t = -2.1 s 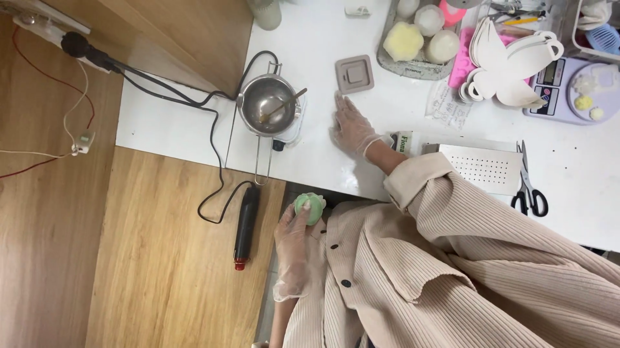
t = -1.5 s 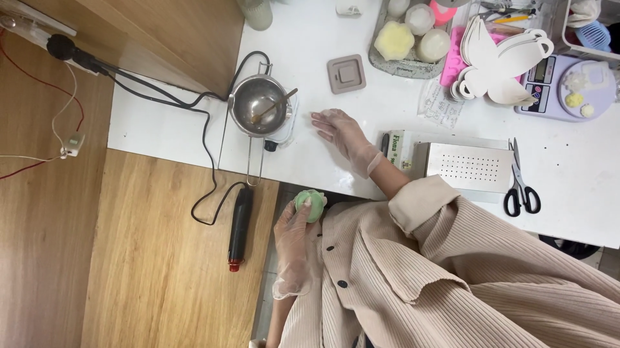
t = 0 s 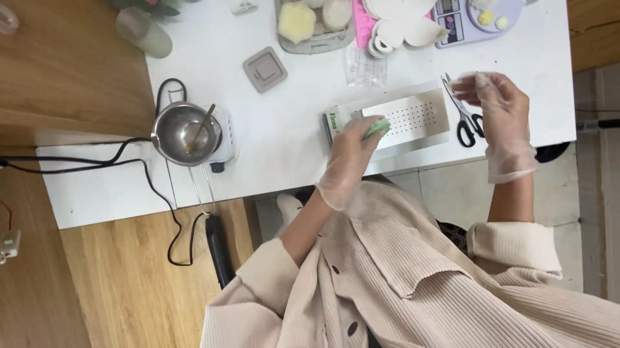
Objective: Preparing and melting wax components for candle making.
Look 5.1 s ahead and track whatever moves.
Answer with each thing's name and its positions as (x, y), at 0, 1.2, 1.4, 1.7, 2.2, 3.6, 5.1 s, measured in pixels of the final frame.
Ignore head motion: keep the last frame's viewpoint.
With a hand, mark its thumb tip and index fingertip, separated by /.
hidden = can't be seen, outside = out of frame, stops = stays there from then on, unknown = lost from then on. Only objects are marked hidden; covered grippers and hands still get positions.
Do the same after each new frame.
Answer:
left hand: (380, 131)/(381, 116) (386, 128)/(380, 109) (326, 148)/(324, 136) (271, 223)/(270, 213) (253, 275)/(250, 264) outside outside
right hand: (478, 77)/(463, 82) (479, 101)/(466, 105) (476, 93)/(463, 97) (408, 92)/(399, 90) (272, 135)/(277, 102) outside outside

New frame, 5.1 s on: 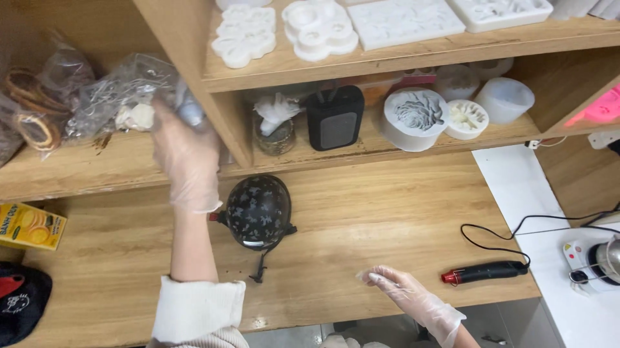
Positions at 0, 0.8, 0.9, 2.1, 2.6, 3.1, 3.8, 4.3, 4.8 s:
white wax flower: (276, 110) (276, 110) (276, 110) (276, 110) (276, 110) (276, 110) (276, 110) (315, 75) (340, 121)
white and blue plastic package: (191, 108) (165, 93) (166, 83) (231, 50) stops
loose clear plastic glove: hidden (229, 193) (229, 193) (210, 181) (130, 34) (198, 61) (198, 84) stops
left hand: (221, 116)/(162, 93) (179, 118)/(135, 112) (186, 111)/(141, 91) (213, 184)/(204, 171) (139, 84)/(133, 56) (195, 88)/(195, 40) (316, 109)/(303, 74) (308, 95)/(293, 79) (335, 143)/(318, 110)
right hand: (373, 277)/(364, 277) (362, 262)/(352, 264) (362, 262)/(352, 265) unknown

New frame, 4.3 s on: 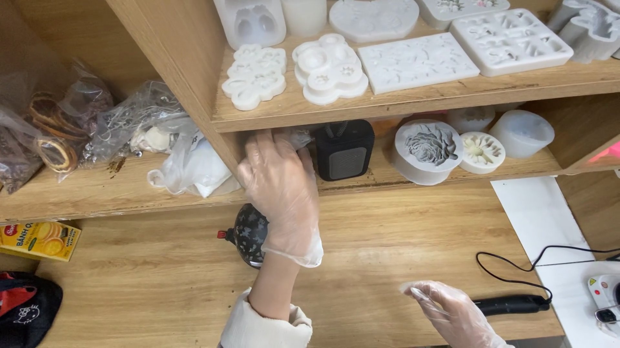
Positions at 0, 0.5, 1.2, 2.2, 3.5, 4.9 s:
white wax flower: (294, 138) (296, 208) (462, 237) outside outside outside
left hand: (298, 152)/(280, 140) (315, 205)/(287, 181) (451, 264)/(438, 225) outside outside outside
right hand: (420, 304)/(409, 286) (422, 309)/(412, 294) (468, 303)/(457, 296) outside outside outside

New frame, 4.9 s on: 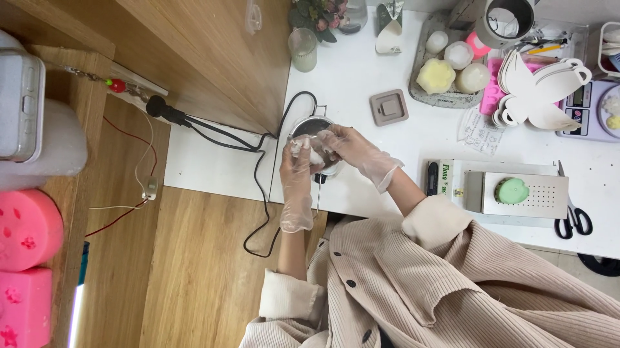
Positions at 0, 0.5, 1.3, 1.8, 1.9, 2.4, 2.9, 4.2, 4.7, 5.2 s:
white wax flower: (308, 150) (292, 152) (300, 148) (309, 142) (312, 142) (316, 142) (316, 143) (319, 140) stops
left hand: (309, 141)/(308, 139) (289, 141)/(287, 141) (291, 146)/(289, 135) (313, 143)/(303, 134) (319, 142)/(309, 135) (321, 141)/(315, 138) (319, 141)/(323, 141) (311, 128)/(322, 130) (310, 132)/(316, 129) (318, 131)/(323, 136)
right hand: (320, 134)/(319, 142) (317, 131)/(319, 131) (323, 133)/(325, 129) (316, 157)/(322, 138) (319, 160)/(325, 141) (326, 155)/(332, 146) (323, 156)/(331, 146) (322, 134)/(327, 146) (324, 134)/(325, 150) (328, 124)/(331, 155)

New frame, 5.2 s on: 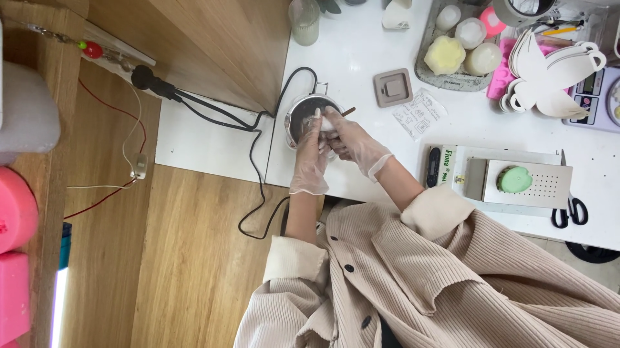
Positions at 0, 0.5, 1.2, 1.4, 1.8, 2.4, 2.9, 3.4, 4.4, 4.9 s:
left hand: (319, 113)/(323, 119) (317, 116)/(319, 117) (314, 119)/(325, 125) (315, 121)/(323, 126) (307, 120)/(330, 126) (324, 139)/(323, 109) (326, 130)/(320, 111) (323, 128)/(318, 107) (331, 131)/(327, 123) (330, 133)/(320, 117)
right hand: (330, 106)/(332, 139) (330, 108)/(330, 141) (320, 116)/(318, 134) (321, 117)/(322, 136) (324, 122)/(336, 131) (325, 130)/(333, 114) (317, 123)/(325, 107) (325, 125)/(328, 117) (322, 127)/(340, 121) (324, 126)/(338, 121)

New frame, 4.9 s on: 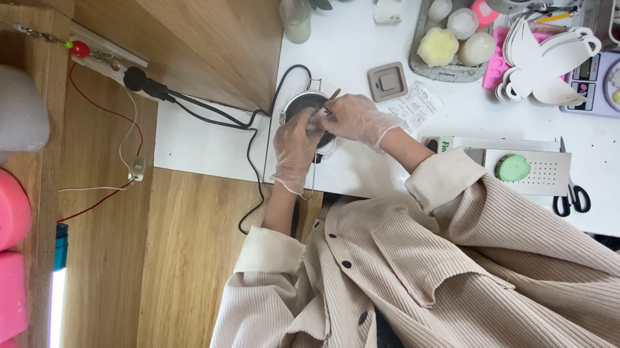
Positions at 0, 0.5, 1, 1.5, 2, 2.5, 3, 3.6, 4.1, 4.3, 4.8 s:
left hand: (323, 128)/(313, 112) (321, 126)/(309, 120) (322, 129)/(311, 123) (316, 130)/(307, 121) (316, 129)/(308, 121) (315, 129)/(306, 117) (318, 134)/(314, 130) (313, 130)/(308, 120) (316, 127)/(308, 124) (317, 129)/(306, 116) (313, 125)/(306, 114)
right hand: (316, 121)/(331, 116) (309, 113)/(335, 119) (315, 120)/(326, 109) (311, 119)/(329, 115) (312, 122)/(316, 103) (312, 125)/(313, 105) (317, 129)/(317, 116) (319, 125)/(315, 113) (315, 124)/(317, 111) (310, 120)/(315, 109) (314, 119)/(311, 110)

